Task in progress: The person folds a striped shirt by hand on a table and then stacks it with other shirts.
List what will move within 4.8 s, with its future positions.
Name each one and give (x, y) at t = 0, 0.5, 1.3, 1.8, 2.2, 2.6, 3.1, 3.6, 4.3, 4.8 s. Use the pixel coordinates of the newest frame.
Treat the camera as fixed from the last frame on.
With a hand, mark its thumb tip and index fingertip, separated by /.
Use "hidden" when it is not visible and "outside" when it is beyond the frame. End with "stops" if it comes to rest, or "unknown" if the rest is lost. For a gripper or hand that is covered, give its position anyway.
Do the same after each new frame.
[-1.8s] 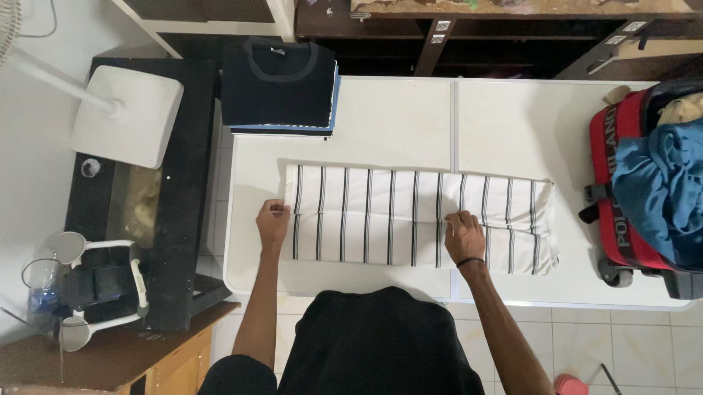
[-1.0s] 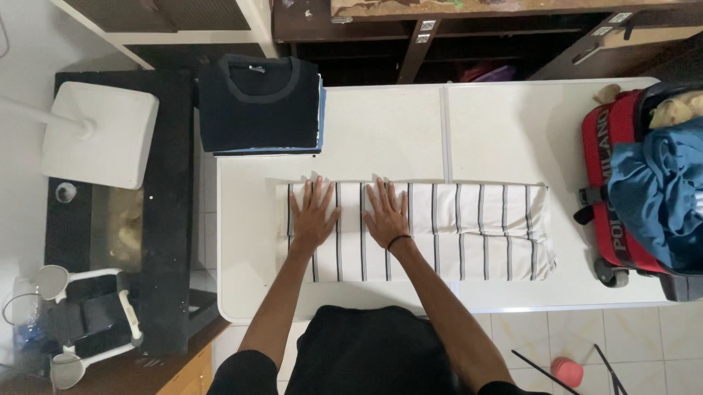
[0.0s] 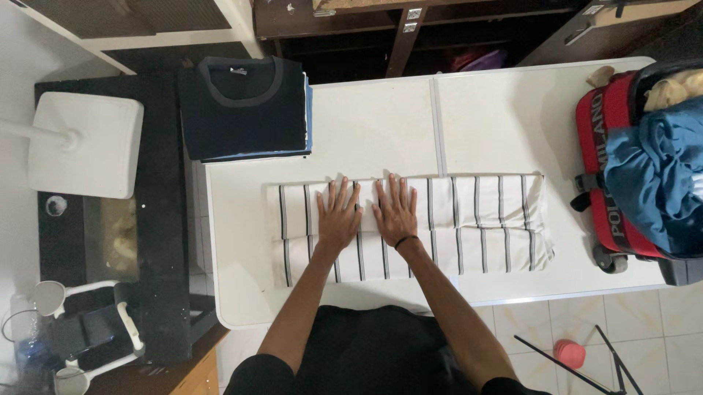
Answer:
left hand: (360, 210)/(355, 187) (324, 207)/(313, 182) (425, 209)/(419, 184) (472, 214)/(466, 187) (473, 213)/(467, 185) (477, 216)/(466, 185) (440, 223)/(430, 200) (381, 240)/(368, 218) (320, 227)/(306, 205) (322, 209)/(308, 186)
right hand: (374, 205)/(379, 181) (436, 198)/(448, 174) (465, 197)/(470, 174) (517, 190)/(528, 168) (505, 195)/(517, 170) (502, 206)/(512, 182) (514, 209)/(526, 183) (416, 228)/(414, 202) (374, 212)/(379, 185) (364, 212)/(372, 184)

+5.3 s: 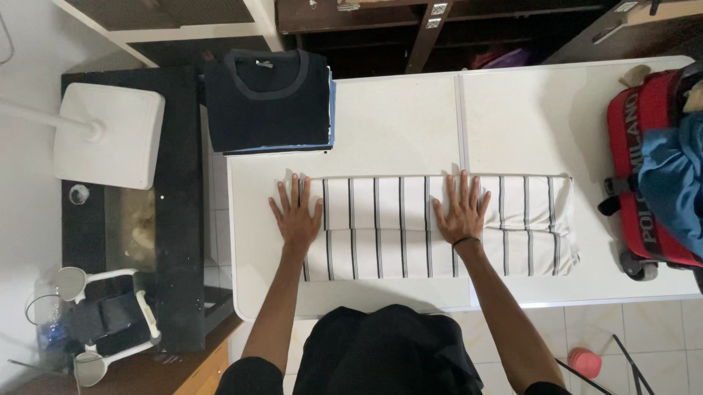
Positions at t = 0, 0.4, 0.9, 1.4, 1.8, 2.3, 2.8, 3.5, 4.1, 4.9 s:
white shirt with dark stripes: (426, 226) (426, 226) (419, 224) (425, 224) (427, 227) (436, 229) (447, 223) (455, 221) stops
left hand: (319, 201)/(306, 178) (305, 194)/(293, 174) (292, 184)/(283, 180) (306, 191)/(297, 187) (282, 213)/(277, 207) (323, 273)/(317, 255) (378, 269)/(372, 250) (406, 268)/(397, 249) (364, 277)/(356, 254) (365, 278)/(368, 258)
right hand: (435, 201)/(450, 176) (445, 204)/(464, 180) (341, 240)/(345, 219) (281, 239)/(318, 205) (306, 215)/(312, 210) (335, 203)/(339, 201) (377, 192)/(379, 185) (397, 193)/(400, 184) (400, 247)/(418, 226) (395, 217)/(418, 206)

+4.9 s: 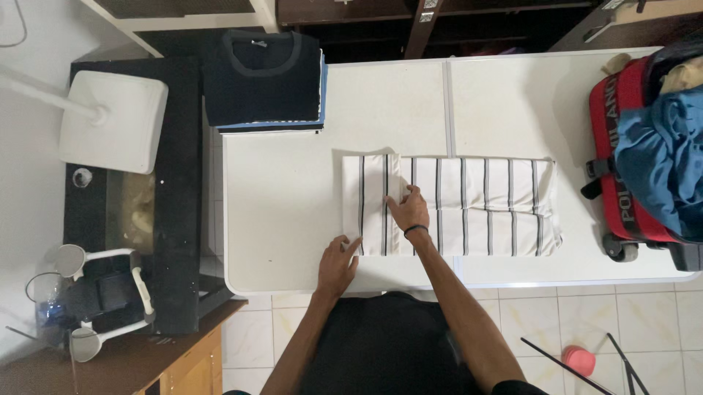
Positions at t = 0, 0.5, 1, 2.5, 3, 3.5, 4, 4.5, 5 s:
left hand: (356, 257)/(359, 237) (357, 257)/(361, 243) (354, 214)/(360, 194) (378, 234)/(376, 208) (373, 243)/(370, 217) (374, 240)/(371, 215) (390, 235)/(387, 210) (392, 235)/(388, 210) (470, 187)/(466, 165)
right hand: (387, 199)/(410, 189) (395, 195)/(404, 198) (390, 214)/(408, 193) (376, 190)/(383, 165) (377, 190)/(388, 164) (406, 217)/(424, 192) (405, 219)/(410, 195) (476, 213)/(490, 190) (467, 179)/(472, 156)

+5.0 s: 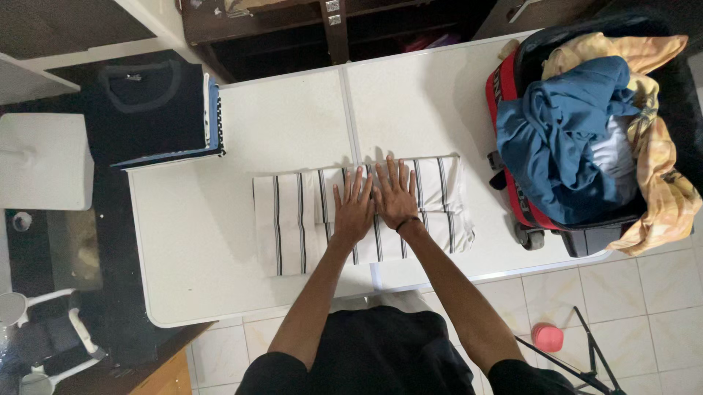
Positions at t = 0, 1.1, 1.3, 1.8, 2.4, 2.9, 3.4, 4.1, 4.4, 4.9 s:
left hand: (374, 198)/(369, 175) (385, 217)/(380, 193) (385, 224)/(378, 200) (297, 224)/(277, 209) (258, 225)/(245, 224) (258, 249)/(249, 245) (257, 274)/(255, 279) (257, 276)/(255, 284) (261, 273)/(256, 283) (276, 262)/(268, 254)
right hand: (374, 188)/(378, 165) (395, 205)/(401, 179) (421, 199)/(430, 175) (398, 206)/(408, 182) (294, 250)/(288, 224) (261, 235)/(251, 215) (246, 210)/(238, 190) (291, 225)/(288, 198) (326, 213)/(329, 186) (276, 213)/(286, 209)

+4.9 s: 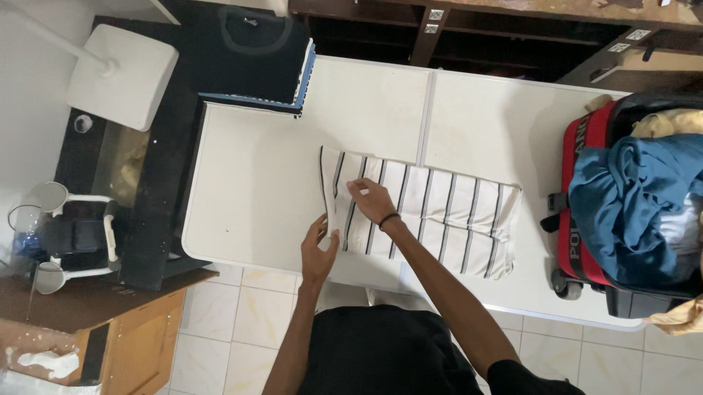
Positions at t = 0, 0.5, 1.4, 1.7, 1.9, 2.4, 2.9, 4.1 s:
white shirt with dark stripes: (421, 215) (437, 216) (445, 221) (444, 222) (442, 214) (421, 197) stops
left hand: (336, 230)/(330, 220) (384, 253)/(375, 250) (407, 243)/(409, 231) (397, 229)/(401, 212) (403, 244)/(397, 226) (386, 210)/(380, 190) (383, 196)/(381, 192) (373, 205)/(366, 205)
right hand: (349, 185)/(353, 186) (373, 182)/(380, 180) (439, 208)/(451, 201) (424, 237)/(446, 221) (436, 234)/(442, 214) (448, 222)/(457, 211) (459, 224)/(465, 221) (452, 255)/(448, 262)

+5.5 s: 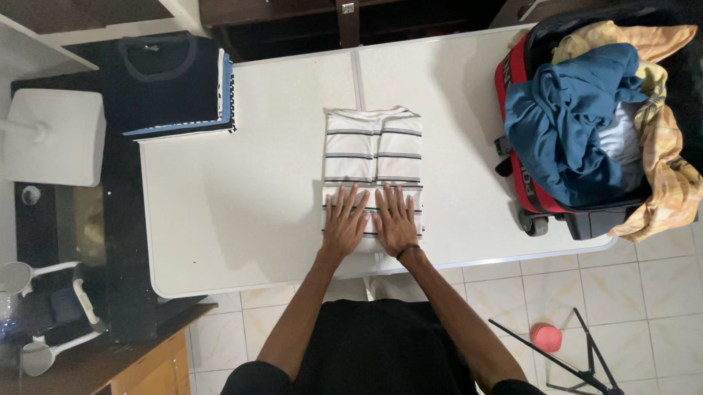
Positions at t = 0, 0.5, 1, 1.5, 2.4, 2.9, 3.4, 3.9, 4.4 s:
left hand: (365, 215)/(365, 191) (356, 209)/(345, 185) (356, 206)/(350, 183) (364, 227)/(361, 204) (330, 260)/(329, 241) (324, 258)/(325, 253) (318, 239)/(316, 232) (323, 168)/(320, 164) (332, 135)/(331, 138)
right hand: (374, 215)/(378, 190) (395, 206)/(408, 182) (393, 206)/(403, 182) (375, 223)/(379, 198) (405, 261)/(404, 243) (411, 260)/(410, 254) (417, 238)/(415, 230) (421, 169)/(422, 162) (417, 137)/(419, 135)

